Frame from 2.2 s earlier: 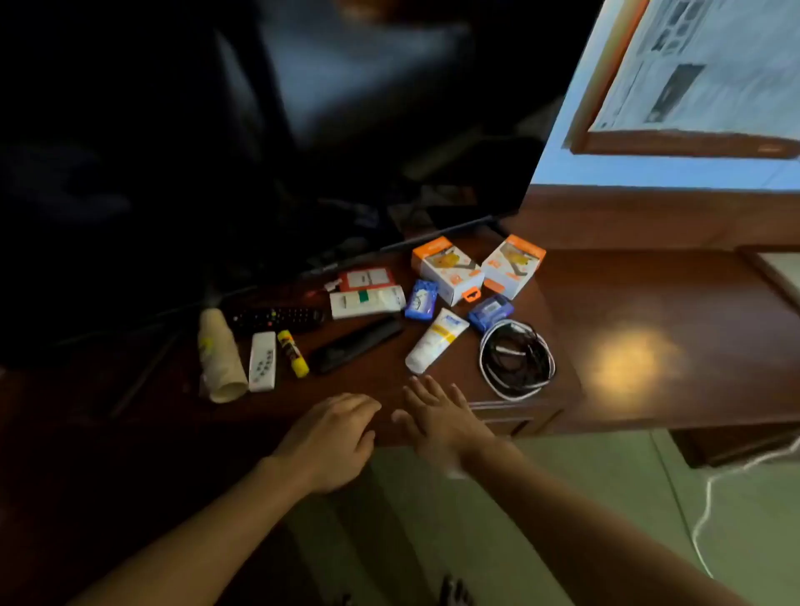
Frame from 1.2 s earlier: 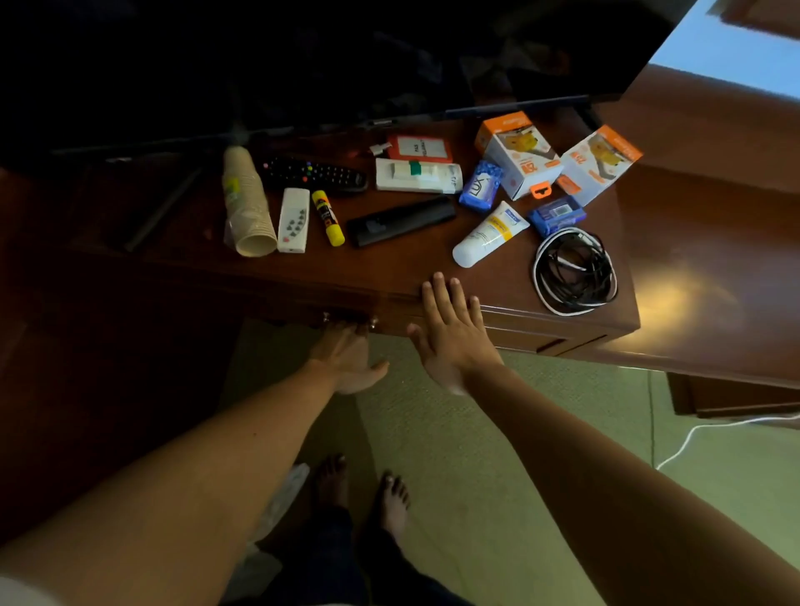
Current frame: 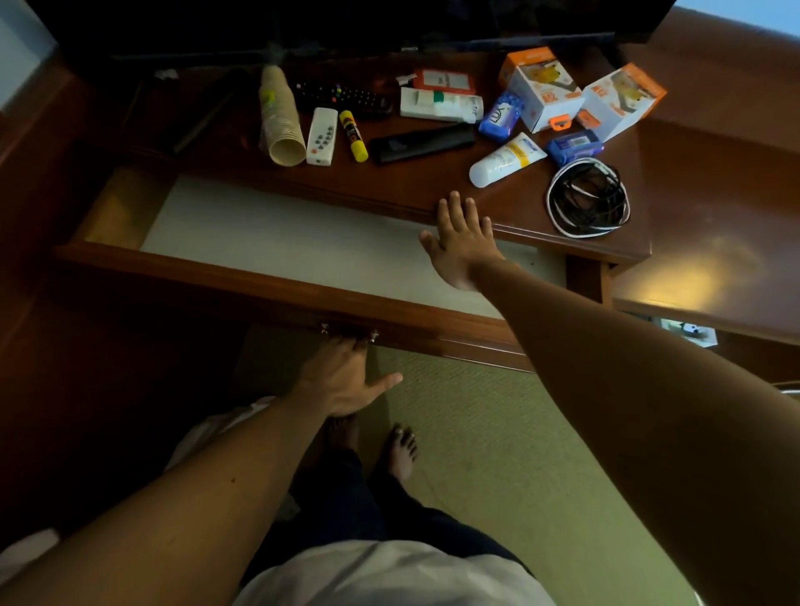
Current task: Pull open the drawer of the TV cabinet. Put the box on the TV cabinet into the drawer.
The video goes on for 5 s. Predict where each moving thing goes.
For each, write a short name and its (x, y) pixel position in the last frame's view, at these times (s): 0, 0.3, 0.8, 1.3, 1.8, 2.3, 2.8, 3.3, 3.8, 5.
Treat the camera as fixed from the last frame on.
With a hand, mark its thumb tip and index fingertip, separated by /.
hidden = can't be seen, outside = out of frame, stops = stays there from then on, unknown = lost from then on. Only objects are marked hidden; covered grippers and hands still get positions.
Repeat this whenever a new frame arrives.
wooden drawer: (348, 265) (344, 267) (339, 275) (334, 285) (329, 299) (342, 292) stops
orange and white charger box: (541, 89) (541, 89) (541, 89) (541, 89) (541, 89) (541, 89) (541, 89) (541, 89) (549, 77) (586, 66)
orange and white charger box: (620, 101) (620, 101) (620, 101) (620, 101) (620, 101) (620, 101) (620, 101) (620, 101) (623, 94) (654, 91)
left hand: (399, 375)/(361, 338) (397, 395)/(356, 353) (393, 415)/(352, 375) (391, 434)/(348, 394) (386, 462)/(350, 425) (393, 423)/(372, 419) (486, 237)/(488, 197) (521, 163)/(530, 127) (555, 91)/(588, 64) (607, 80)/(596, 8)
right hand: (425, 231)/(444, 200) (423, 230)/(444, 198) (421, 231)/(444, 203) (423, 235)/(445, 207) (426, 233)/(447, 209) (441, 248)/(448, 231) (523, 228)/(506, 212) (572, 159)/(572, 147) (628, 135)/(636, 85) (658, 51)/(701, 59)

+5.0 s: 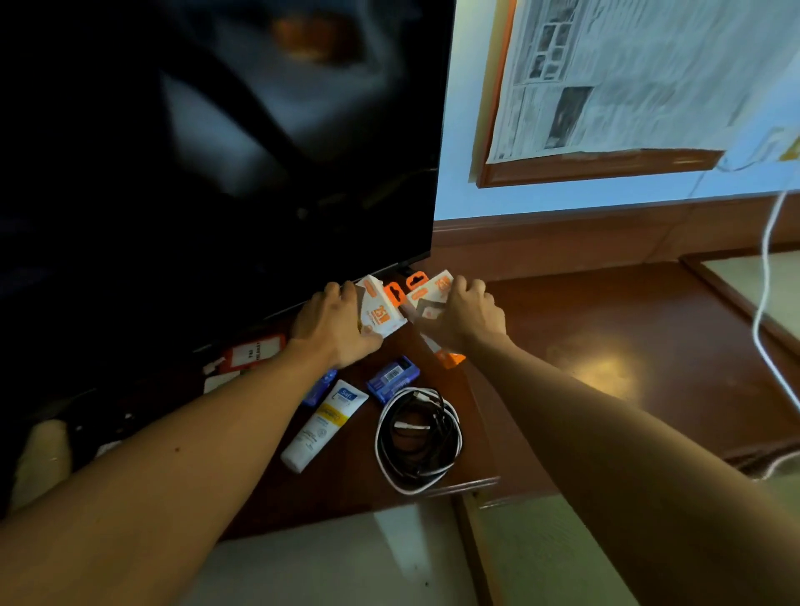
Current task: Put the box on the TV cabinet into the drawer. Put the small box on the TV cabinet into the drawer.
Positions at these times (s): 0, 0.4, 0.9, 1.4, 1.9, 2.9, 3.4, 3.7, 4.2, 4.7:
orange and white charger box: (369, 312) (348, 391) outside outside outside outside outside stops
orange and white charger box: (436, 312) (427, 401) outside outside outside outside stops
left hand: (379, 334)/(347, 283) (371, 399)/(313, 370) outside/(289, 593) outside outside outside (365, 584)/(357, 534) (336, 454)/(330, 422) (340, 376)/(327, 350) (329, 388)/(324, 361)
right hand: (405, 308)/(453, 289) (382, 389)/(457, 378) outside/(469, 598) outside/(462, 603) outside outside/(435, 605) (403, 566)/(402, 525) (376, 451)/(379, 428) (371, 381)/(382, 341) (365, 389)/(377, 365)

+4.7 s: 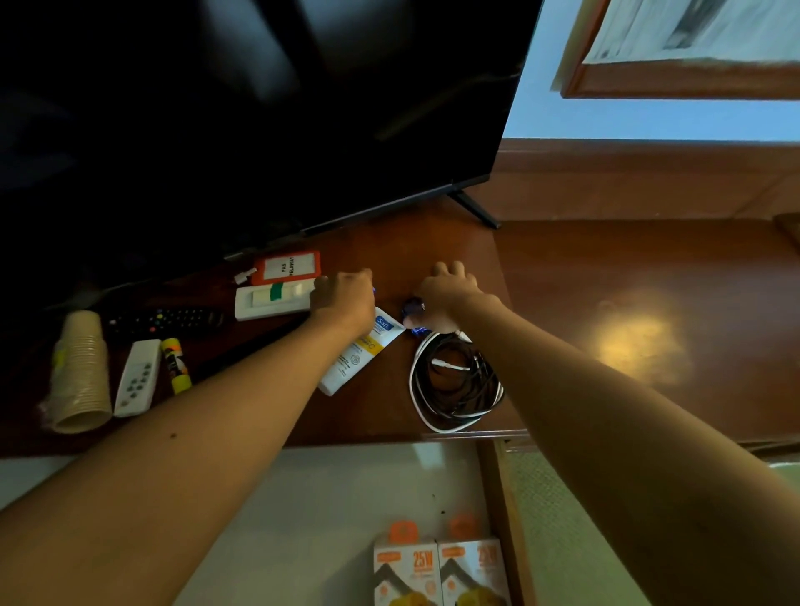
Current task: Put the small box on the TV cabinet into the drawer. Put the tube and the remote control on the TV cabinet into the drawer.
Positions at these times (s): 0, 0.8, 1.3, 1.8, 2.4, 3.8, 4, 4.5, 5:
blue Lux soap box: hidden (355, 322) (319, 514) (343, 601) outside stops
blue Lux soap box: (416, 316) (402, 304) (374, 496) (394, 548) (376, 535) (340, 561) (340, 561) (338, 564) (336, 568)
left hand: (364, 315)/(362, 286) (362, 332)/(350, 299) (323, 533)/(316, 488) outside/(341, 579) outside (278, 591)/(293, 548) (277, 592)/(293, 548) (252, 551)/(269, 512) (239, 388)/(247, 358)
right hand: (404, 322)/(418, 297) (408, 321)/(421, 313) (363, 518)/(380, 472) (380, 566)/(403, 550) (356, 543)/(388, 512) (328, 558)/(353, 512) (331, 559)/(354, 518) (306, 529)/(327, 494) (278, 358)/(278, 340)

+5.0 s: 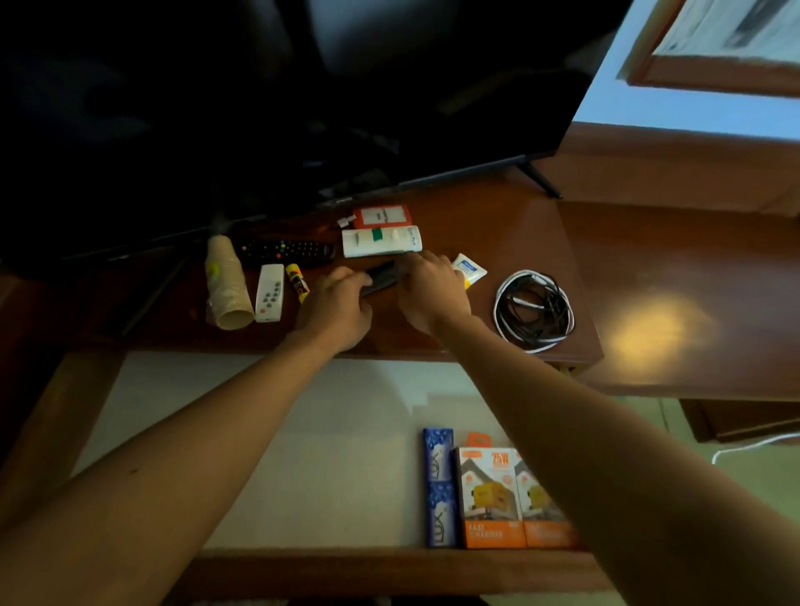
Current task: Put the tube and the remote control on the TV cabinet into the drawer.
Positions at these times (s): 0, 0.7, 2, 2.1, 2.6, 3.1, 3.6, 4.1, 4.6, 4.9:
white remote with green band: (381, 240) (369, 242) (386, 262) (386, 274) (407, 445) (408, 496) stops
flat black remote: (375, 277) (376, 278) (363, 318) (359, 329) (338, 435) (354, 467) (352, 478) (362, 483) (370, 482) (374, 483)
left hand: (365, 302)/(369, 280) (372, 295)/(369, 269) (366, 334)/(353, 310) (363, 343)/(349, 318) (348, 453)/(331, 425) (366, 482)/(347, 452) (369, 492)/(344, 461) (377, 499)/(352, 461) (379, 509)/(359, 461) (380, 511)/(363, 461)
right hand: (404, 277)/(399, 265) (379, 258)/(364, 226) (374, 271)/(395, 233) (371, 284)/(400, 247) (377, 431)/(415, 389) (384, 481)/(410, 436) (380, 485)/(411, 443) (398, 470)/(415, 448) (404, 474)/(412, 447) (404, 473)/(411, 444)

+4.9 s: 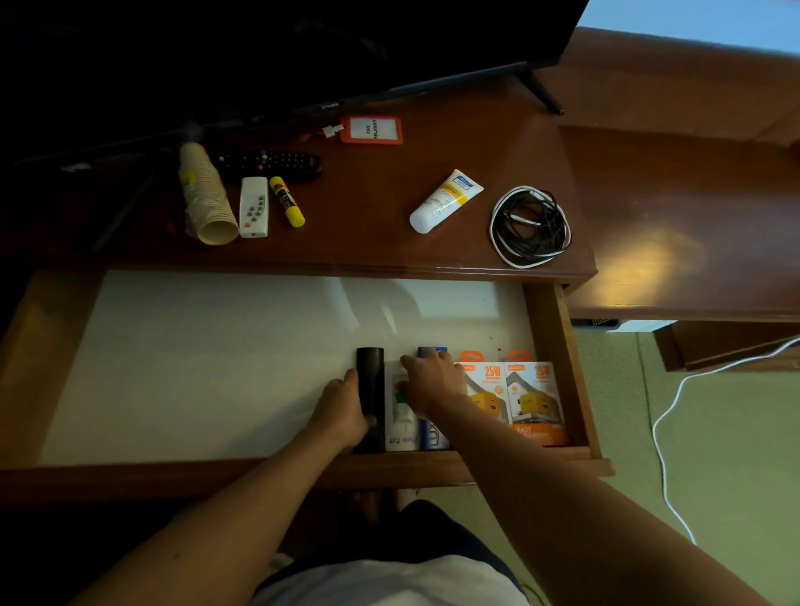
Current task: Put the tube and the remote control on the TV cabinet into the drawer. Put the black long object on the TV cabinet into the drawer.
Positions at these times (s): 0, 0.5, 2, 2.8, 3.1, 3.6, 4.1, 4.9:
black remote with colored buttons: (269, 164) (269, 164) (242, 156) (258, 144) (314, 198) (338, 345) (334, 375) (337, 398)
long slim black remote: (121, 211) (121, 211) (139, 179) (139, 208) (179, 280) (267, 363) (294, 386) (298, 397)
left hand: (377, 420)/(360, 377) (370, 408)/(352, 379) (144, 195)/(129, 170) (141, 221)/(123, 195) (190, 295)/(166, 270) (278, 365)/(260, 341) (308, 373)/(288, 339) (315, 386)/(293, 339)
right hand: (400, 385)/(406, 360) (397, 383)/(401, 358) (265, 174)/(246, 137) (272, 172)/(274, 128) (324, 222)/(326, 191) (333, 360)/(342, 331) (323, 373)/(348, 327) (334, 374)/(348, 335)

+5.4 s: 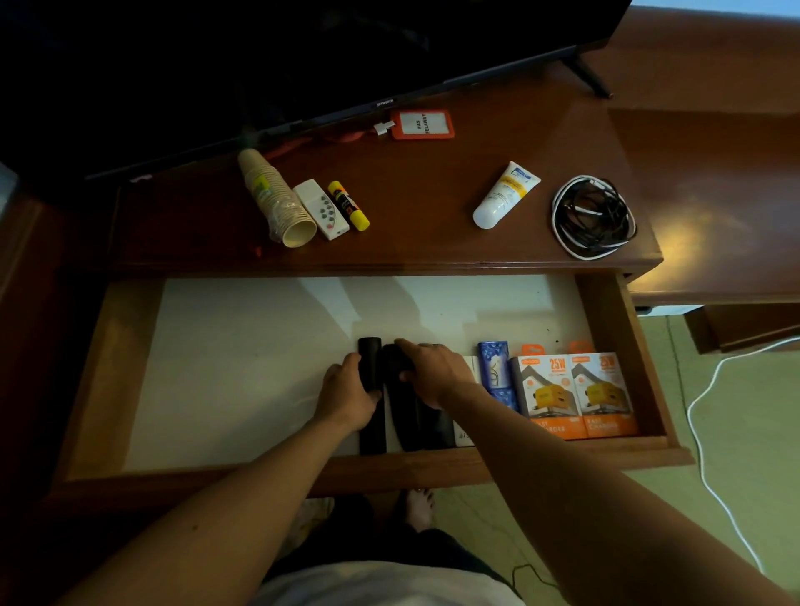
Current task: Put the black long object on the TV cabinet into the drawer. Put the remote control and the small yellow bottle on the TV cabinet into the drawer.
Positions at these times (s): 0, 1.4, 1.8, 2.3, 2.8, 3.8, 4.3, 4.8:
small white remote: (321, 209) (321, 209) (321, 209) (321, 209) (321, 209) (355, 221) (360, 328) (334, 402)
yellow glue stick: (349, 206) (349, 206) (349, 206) (349, 206) (349, 206) (385, 208) (399, 299) (376, 358)
left hand: (379, 393)/(361, 357) (391, 411)/(367, 358) (390, 400)/(374, 369) (372, 347)/(361, 325) (321, 212)/(322, 190) (367, 251)/(341, 181) (371, 368)/(355, 306) (343, 433)/(341, 376)
right hand: (402, 372)/(398, 336) (412, 385)/(405, 335) (412, 385)/(404, 335) (412, 351)/(401, 324) (388, 220)/(389, 234) (389, 224)/(394, 230) (395, 312)/(404, 304) (369, 382)/(371, 331)

